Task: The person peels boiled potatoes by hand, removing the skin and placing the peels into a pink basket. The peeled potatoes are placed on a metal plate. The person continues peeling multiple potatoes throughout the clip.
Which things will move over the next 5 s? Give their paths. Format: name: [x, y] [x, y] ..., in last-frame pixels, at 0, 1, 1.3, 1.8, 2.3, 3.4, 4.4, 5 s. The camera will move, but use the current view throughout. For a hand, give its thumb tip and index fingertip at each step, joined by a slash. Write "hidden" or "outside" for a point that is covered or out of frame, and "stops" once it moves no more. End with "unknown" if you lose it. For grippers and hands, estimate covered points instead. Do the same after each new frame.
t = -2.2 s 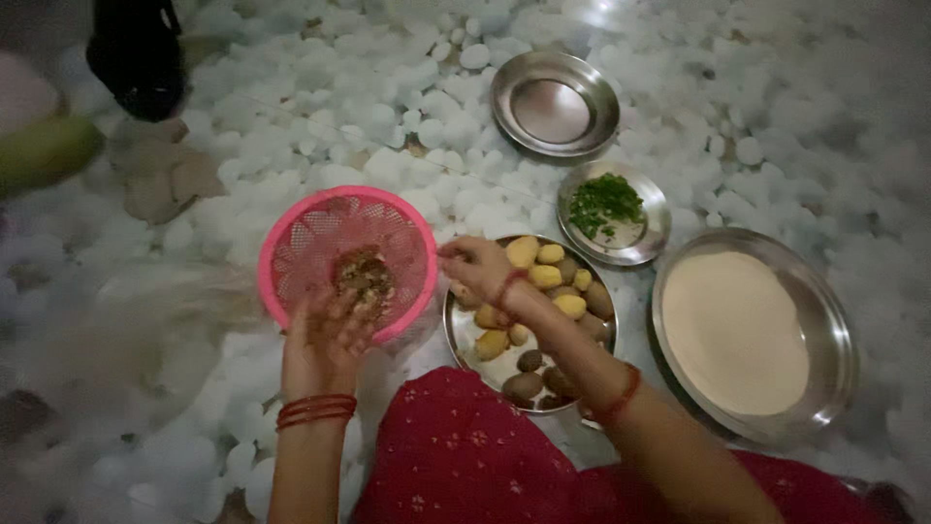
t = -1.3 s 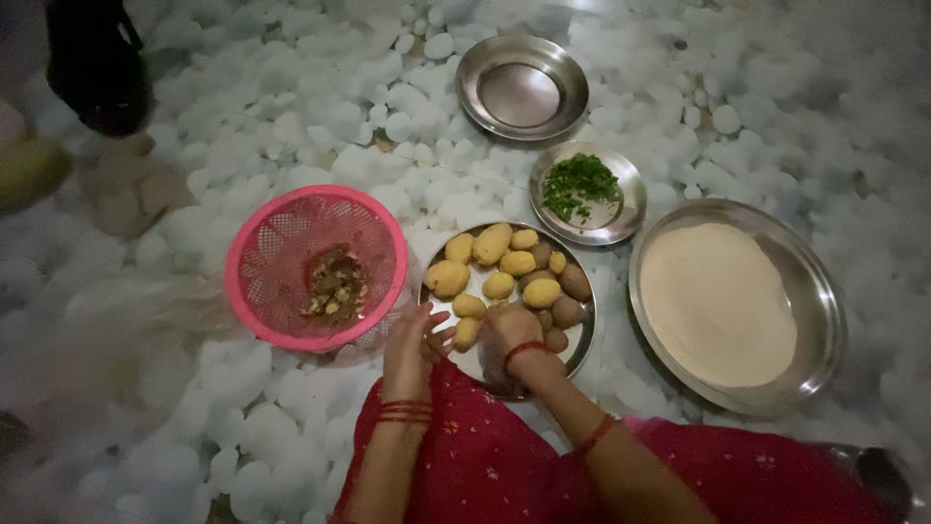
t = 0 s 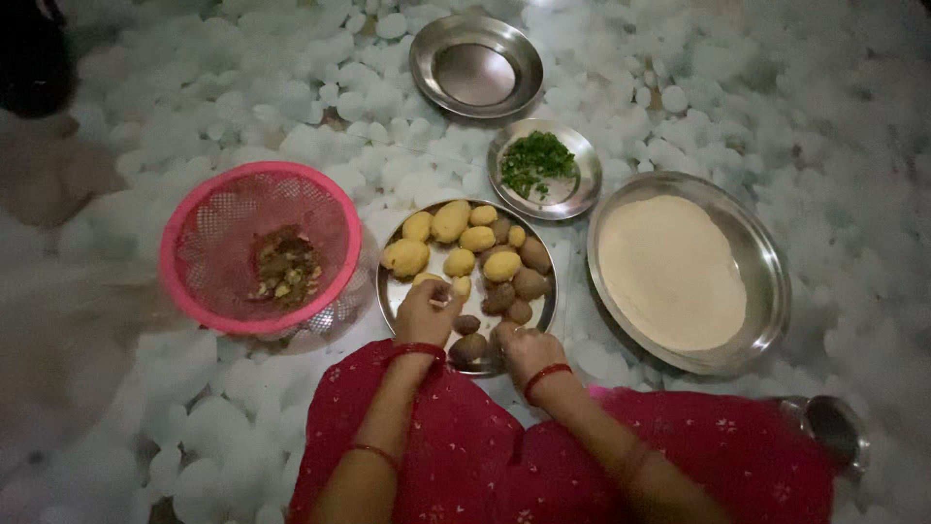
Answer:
oval boiled potato: [468, 348] [468, 348] [468, 348] [468, 348] [468, 348] [468, 348] [480, 341] [516, 295]
large brown unpeeled potato: [502, 339] [541, 314] [546, 311] [546, 311] [546, 311] [546, 311] [546, 311] hidden
left hand: [460, 296]/[446, 289] [438, 289]/[435, 285] [431, 292]/[447, 297] [427, 293]/[442, 298] [431, 294]/[445, 297] [451, 296]/[463, 302] [411, 287]/[424, 288] [521, 318]/[511, 306]
right hand: [512, 346]/[509, 336] [517, 343]/[510, 324] [516, 337]/[510, 331] [522, 343]/[516, 339] [508, 342]/[503, 341] [324, 220]/[328, 211] [465, 322]/[472, 310] [541, 291]/[531, 300]

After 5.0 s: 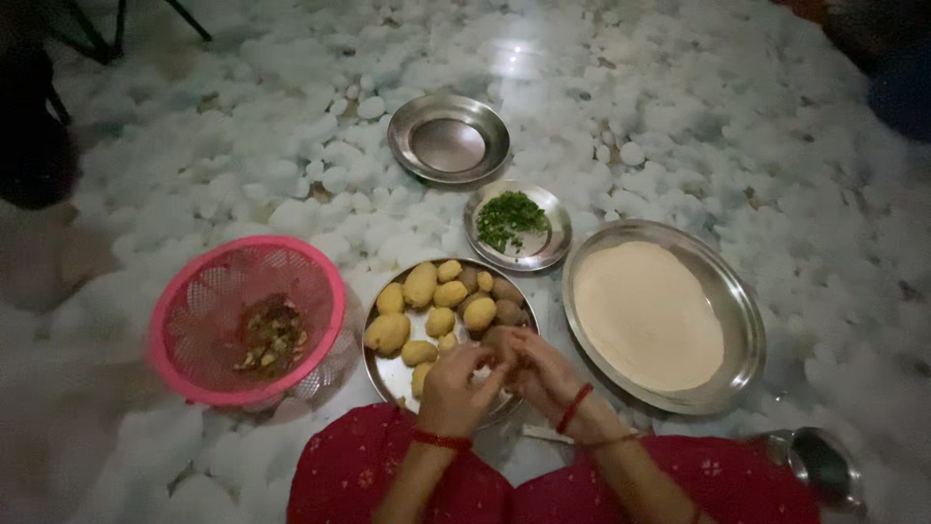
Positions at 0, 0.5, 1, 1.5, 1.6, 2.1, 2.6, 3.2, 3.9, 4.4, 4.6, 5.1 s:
left hand: [498, 365]/[488, 354] [500, 368]/[489, 368] [443, 337]/[442, 334] [490, 363]/[478, 358] [489, 363]/[478, 358] [445, 345]/[444, 341] [506, 373]/[492, 364] [488, 359]/[480, 352] [505, 371]/[491, 362] [473, 348]/[468, 349] [503, 365]/[487, 358] [458, 340]/[458, 349]
right hand: [518, 337]/[509, 347] [508, 341]/[493, 328] [518, 328]/[486, 329] [504, 334]/[487, 331] [502, 336]/[486, 331] [518, 331]/[487, 332] [517, 327]/[494, 339] [506, 332]/[483, 338] [507, 334]/[492, 337] [504, 332]/[484, 337] [505, 338]/[488, 343] [520, 324]/[498, 338]

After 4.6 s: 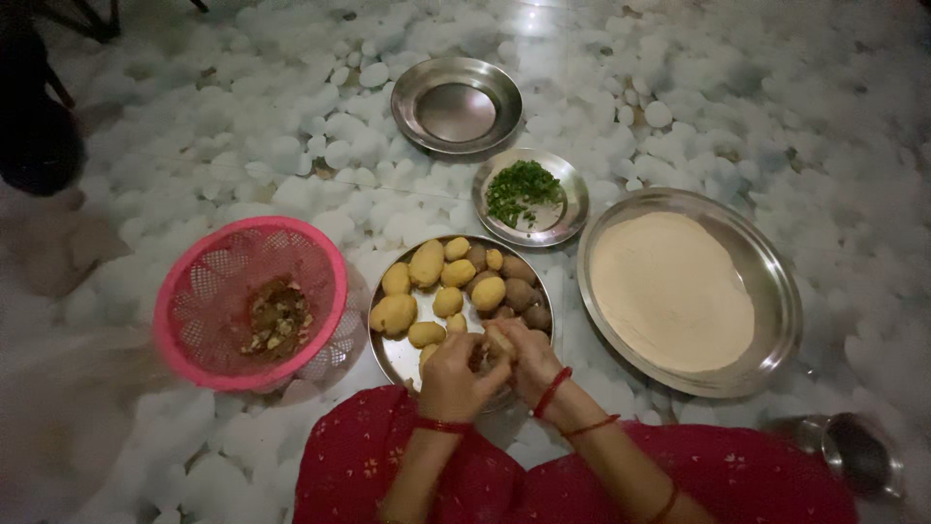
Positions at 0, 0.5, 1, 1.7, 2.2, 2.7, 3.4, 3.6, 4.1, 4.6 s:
small boiled potato: [467, 360] [467, 360] [467, 360] [467, 360] [467, 360] [467, 360] [467, 360] [467, 360] [473, 343] [493, 350]
handful of potato peels: hidden hidden hidden hidden [439, 330] [433, 334] [425, 339] [423, 338] [423, 345] hidden
left hand: [500, 354]/[483, 346] [453, 327]/[454, 336] [492, 354]/[478, 344] [499, 358]/[483, 344] [441, 332]/[442, 322] [493, 355]/[485, 352] [405, 311]/[425, 325] [398, 315]/[416, 319] [449, 334]/[443, 336] [495, 363]/[484, 355]
right hand: [504, 323]/[487, 327] [519, 308]/[496, 323] [501, 322]/[493, 334] [499, 321]/[495, 333] [516, 305]/[496, 327] [503, 312]/[500, 330] [485, 343]/[498, 344] [486, 357]/[496, 353] [472, 337]/[472, 329] [499, 336]/[494, 330]

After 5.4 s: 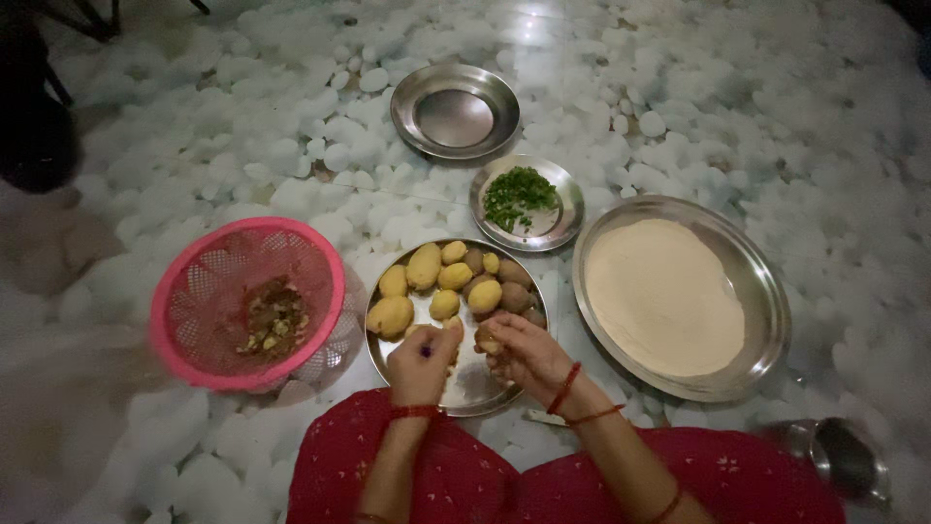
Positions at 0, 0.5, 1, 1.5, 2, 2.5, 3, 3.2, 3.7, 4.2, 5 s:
left hand: [455, 332]/[453, 339] [466, 348]/[462, 343] [475, 346]/[460, 341] [457, 339]/[459, 340] [471, 353]/[467, 347] [468, 348]/[466, 346] [459, 343]/[461, 340] [440, 326]/[449, 331] [476, 346]/[463, 333] [471, 343]/[462, 335] [462, 347]/[455, 344]
right hand: [493, 324]/[482, 328] [485, 335]/[473, 341] [494, 327]/[479, 331] [492, 329]/[475, 331] [492, 327]/[476, 331] [492, 324]/[477, 328] [500, 330]/[478, 329] [502, 325]/[479, 320] [483, 338]/[469, 324] [482, 340]/[469, 325] [479, 349]/[468, 330]

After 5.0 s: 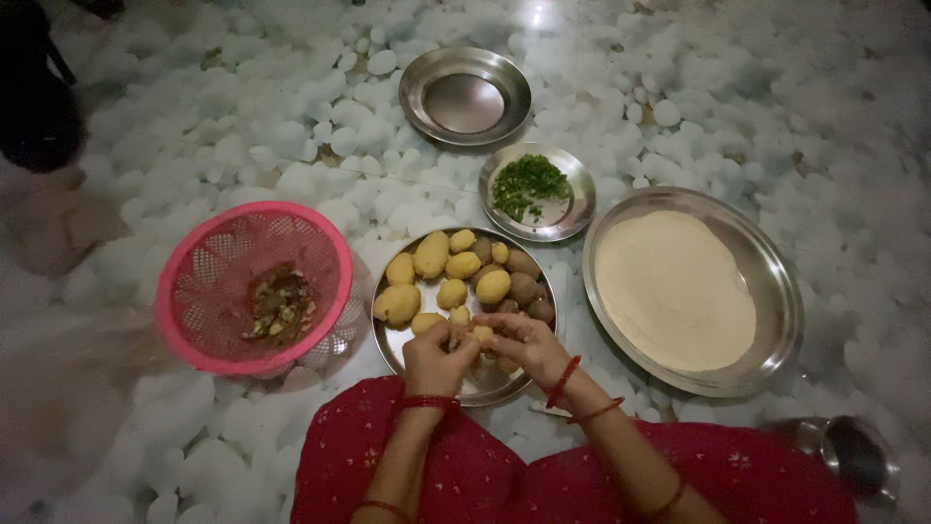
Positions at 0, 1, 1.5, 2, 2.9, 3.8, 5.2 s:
small boiled potato: [482, 336] [489, 327] [487, 334] [506, 323] [457, 349] hidden hidden
round boiled potato: [540, 310] [540, 310] [540, 310] [540, 310] [540, 310] [539, 310] [501, 326]
handful of potato peels: [452, 342] [473, 343] [471, 351] [445, 333] [228, 269] [240, 283] [240, 283]
left hand: [471, 338]/[464, 335] [491, 343]/[478, 318] [487, 345]/[479, 331] [437, 320]/[439, 311] [251, 260]/[238, 245] [478, 332]/[469, 313] [488, 337]/[476, 337]
right hand: [488, 341]/[477, 322] [495, 321]/[485, 318] [489, 329]/[478, 330] [512, 306]/[489, 321] [516, 311]/[520, 298] [525, 314]/[541, 304] [499, 317]/[499, 316]

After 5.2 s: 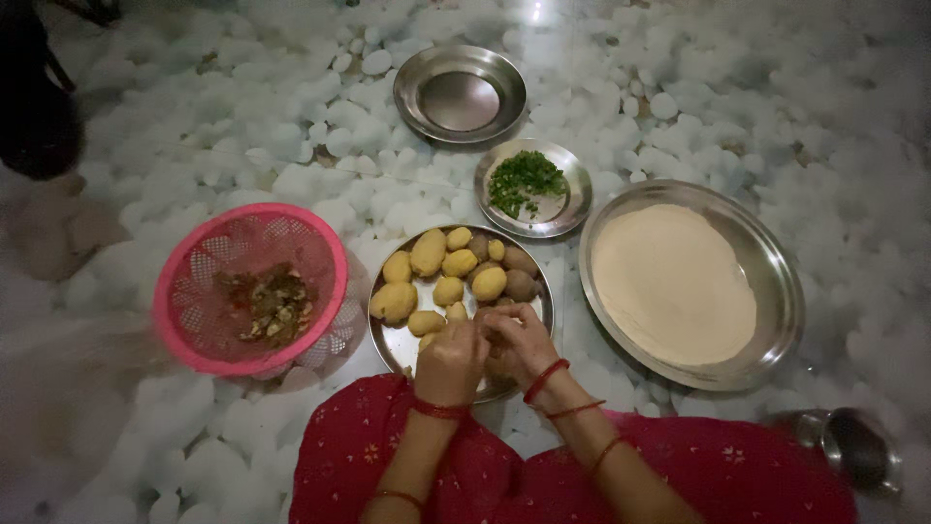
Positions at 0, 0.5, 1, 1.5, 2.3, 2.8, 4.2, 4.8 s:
left hand: [482, 335]/[471, 335] [459, 321]/[456, 317] [469, 329]/[458, 327] [471, 327]/[458, 326] [478, 330]/[460, 329] [443, 314]/[446, 317] [466, 327]/[454, 331] [477, 336]/[460, 330]
right hand: [494, 314]/[495, 313] [494, 305]/[476, 303] [487, 318]/[471, 310] [495, 305]/[475, 303] [497, 301]/[481, 307] [508, 297]/[483, 303] [496, 303]/[480, 304] [490, 307]/[472, 313]

